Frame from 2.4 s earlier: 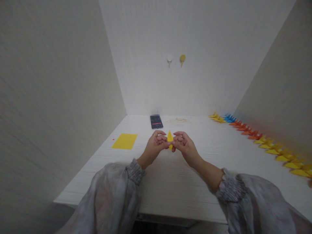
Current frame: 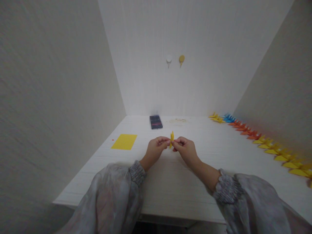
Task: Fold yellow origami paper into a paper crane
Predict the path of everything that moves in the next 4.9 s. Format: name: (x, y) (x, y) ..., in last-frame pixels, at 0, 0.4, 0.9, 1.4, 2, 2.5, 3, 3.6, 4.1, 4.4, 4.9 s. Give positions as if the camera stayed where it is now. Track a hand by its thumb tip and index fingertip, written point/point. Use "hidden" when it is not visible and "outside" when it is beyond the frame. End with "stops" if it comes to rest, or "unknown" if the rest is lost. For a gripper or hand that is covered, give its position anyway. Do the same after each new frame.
left hand: (170, 142)/(170, 141) (171, 141)/(169, 141) (170, 142)/(171, 140) (170, 143)/(168, 140) (170, 145)/(169, 142) (169, 144)/(169, 143) (170, 144)/(164, 139) (170, 144)/(161, 140) (170, 146)/(163, 139) (172, 145)/(168, 141) (172, 144)/(169, 143)

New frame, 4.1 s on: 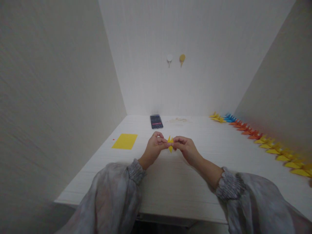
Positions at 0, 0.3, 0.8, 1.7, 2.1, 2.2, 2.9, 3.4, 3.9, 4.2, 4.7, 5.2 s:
folded yellow paper crane: (171, 143) (171, 143) (171, 143) (171, 144) (172, 145) (172, 145) (171, 146) (170, 147) (171, 147) (172, 150) stops
left hand: (170, 144)/(163, 138) (172, 143)/(168, 139) (172, 143)/(169, 142) (173, 144)/(169, 143) (173, 145)/(170, 143) (174, 145)/(171, 143) (175, 146)/(173, 145) (173, 145)/(171, 146) (174, 146)/(175, 146) (173, 146)/(175, 147) (173, 144)/(174, 145) (174, 146)/(173, 147)

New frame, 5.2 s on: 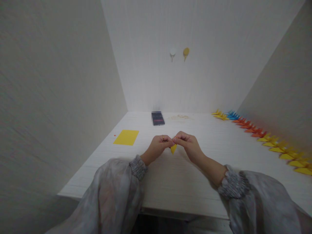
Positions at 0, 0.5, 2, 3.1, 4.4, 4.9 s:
folded yellow paper crane: (174, 148) (174, 147) (172, 137) (172, 141) stops
left hand: (175, 143)/(174, 144) (176, 144)/(175, 145) (172, 137)/(170, 134) (173, 140)/(174, 140) (174, 142)/(173, 141) (171, 138)/(173, 140)

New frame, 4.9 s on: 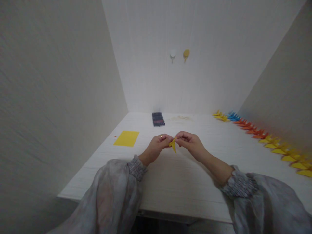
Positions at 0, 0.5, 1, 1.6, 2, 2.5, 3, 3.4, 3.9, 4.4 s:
left hand: (172, 138)/(174, 141) (175, 141)/(175, 144) (174, 141)/(176, 143) (175, 145)/(174, 144) (176, 143)/(175, 144) (174, 140)/(176, 141) stops

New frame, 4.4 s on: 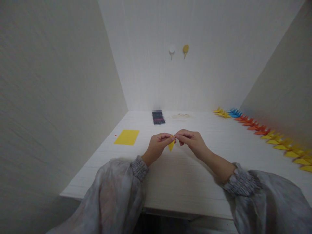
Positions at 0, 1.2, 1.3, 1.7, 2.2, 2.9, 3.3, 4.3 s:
folded yellow paper crane: (171, 144) (174, 141) (175, 140) (175, 139) (176, 142) (179, 141) (178, 140) (176, 139)
left hand: (174, 138)/(176, 139) (174, 139)/(174, 137) (174, 140)/(175, 137) (175, 140)/(174, 134) (176, 145)/(174, 136) (177, 144)/(174, 136) (175, 142)/(172, 134) (176, 144)/(174, 137)
right hand: (177, 136)/(175, 139) (179, 132)/(176, 135) (179, 132)/(176, 135) (176, 138)/(175, 138) (177, 138)/(177, 139) (180, 139)/(182, 137) (180, 137)/(181, 135) (179, 138)/(179, 133)

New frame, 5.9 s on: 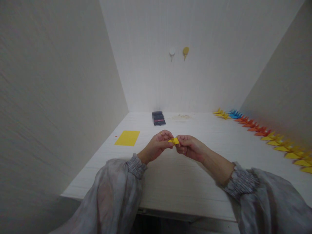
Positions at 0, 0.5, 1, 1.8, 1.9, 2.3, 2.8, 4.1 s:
left hand: (174, 145)/(172, 138) (173, 145)/(173, 138) (174, 144)/(175, 138) (174, 145)/(175, 139) (174, 145)/(174, 139) (175, 148)/(172, 139) (177, 147)/(175, 149) (170, 141)/(168, 148)
right hand: (178, 139)/(180, 142) (178, 138)/(179, 142) (180, 139)/(176, 134) (177, 139)/(178, 146) (177, 141)/(175, 144) (175, 138)/(176, 143) (177, 140)/(179, 143) (178, 137)/(180, 140)

